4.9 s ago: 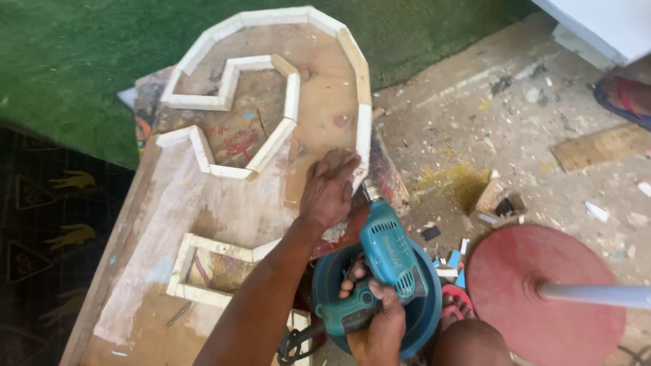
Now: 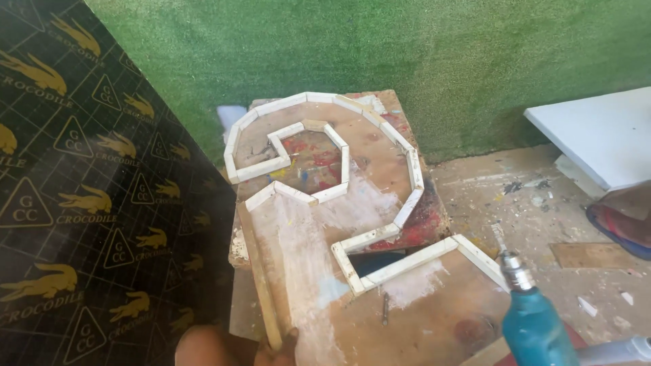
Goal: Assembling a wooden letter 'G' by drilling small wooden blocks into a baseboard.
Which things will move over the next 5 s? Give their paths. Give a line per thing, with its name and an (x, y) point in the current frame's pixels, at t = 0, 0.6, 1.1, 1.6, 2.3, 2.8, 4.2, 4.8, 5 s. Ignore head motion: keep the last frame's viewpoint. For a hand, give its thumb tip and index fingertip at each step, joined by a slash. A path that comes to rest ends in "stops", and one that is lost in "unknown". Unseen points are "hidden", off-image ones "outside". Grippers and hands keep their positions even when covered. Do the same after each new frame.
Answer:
teal electric drill: hidden hidden hidden (415, 300) (367, 232) (356, 236) (358, 229) stops
wooden letter G board with block edging: (346, 213) (346, 206) (346, 199) (353, 192) (344, 193) stops

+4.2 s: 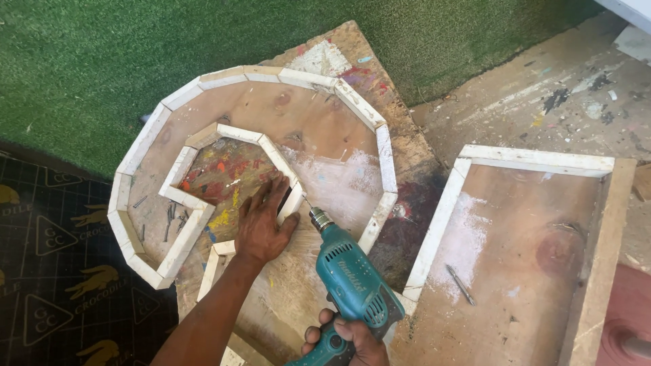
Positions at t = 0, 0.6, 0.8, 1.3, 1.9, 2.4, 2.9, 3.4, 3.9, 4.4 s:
teal electric drill: (351, 281) (350, 276) (346, 277) (343, 276) (343, 276) (342, 275) (343, 272) (342, 267) (345, 269) (345, 262)
right hand: (340, 323)/(325, 318) (339, 318)/(329, 313) (332, 321)/(318, 314) (330, 319)/(316, 313) (331, 315)/(319, 310) (329, 315)/(316, 310) (329, 313)/(317, 308) (333, 306)/(321, 303) (340, 311)/(329, 306) (340, 302)/(328, 298)

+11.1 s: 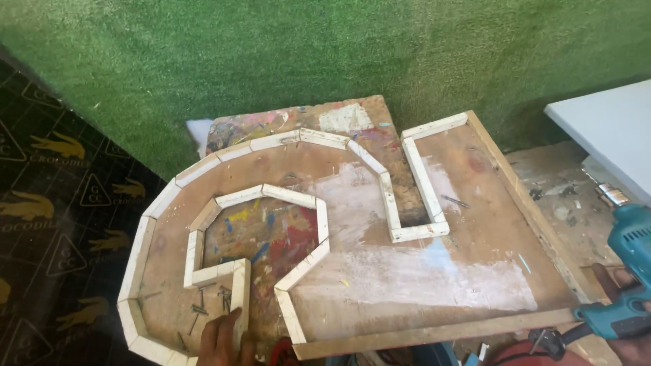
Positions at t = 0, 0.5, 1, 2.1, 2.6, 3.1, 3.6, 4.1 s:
teal electric drill: (636, 249) (603, 267) (582, 269) (325, 339) (323, 332) (334, 326) (333, 326) (328, 320)
wooden letter G board with block edging: (351, 242) (334, 238) (333, 222) (328, 236) stops
left hand: (263, 341)/(247, 341) (235, 331)/(227, 308) (247, 312)/(233, 295) (281, 263)/(294, 234) stops
right hand: outside/(642, 248) (606, 300)/(621, 234) (569, 281)/(599, 225) outside/(303, 342) outside/(300, 334) (317, 362)/(308, 346) (317, 362)/(304, 356) (308, 352)/(297, 344)

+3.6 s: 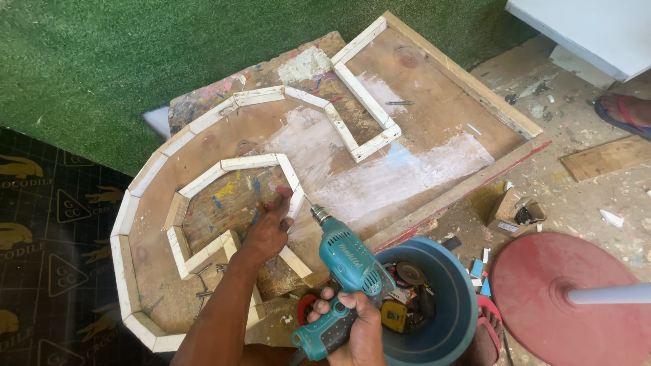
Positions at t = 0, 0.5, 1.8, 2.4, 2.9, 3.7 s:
teal electric drill: (349, 262) (343, 258) (343, 250) (340, 244) (342, 245) (404, 268)
left hand: (287, 219)/(289, 190) (289, 221)/(287, 193) (286, 225)/(286, 193) (285, 227)/(286, 195) (279, 234)/(285, 196) (316, 258)/(304, 231)
right hand: (342, 297)/(330, 295) (332, 290)/(320, 287) (338, 284)/(322, 279) (339, 275)/(332, 269) (342, 272)/(335, 271) (413, 308)/(388, 295)

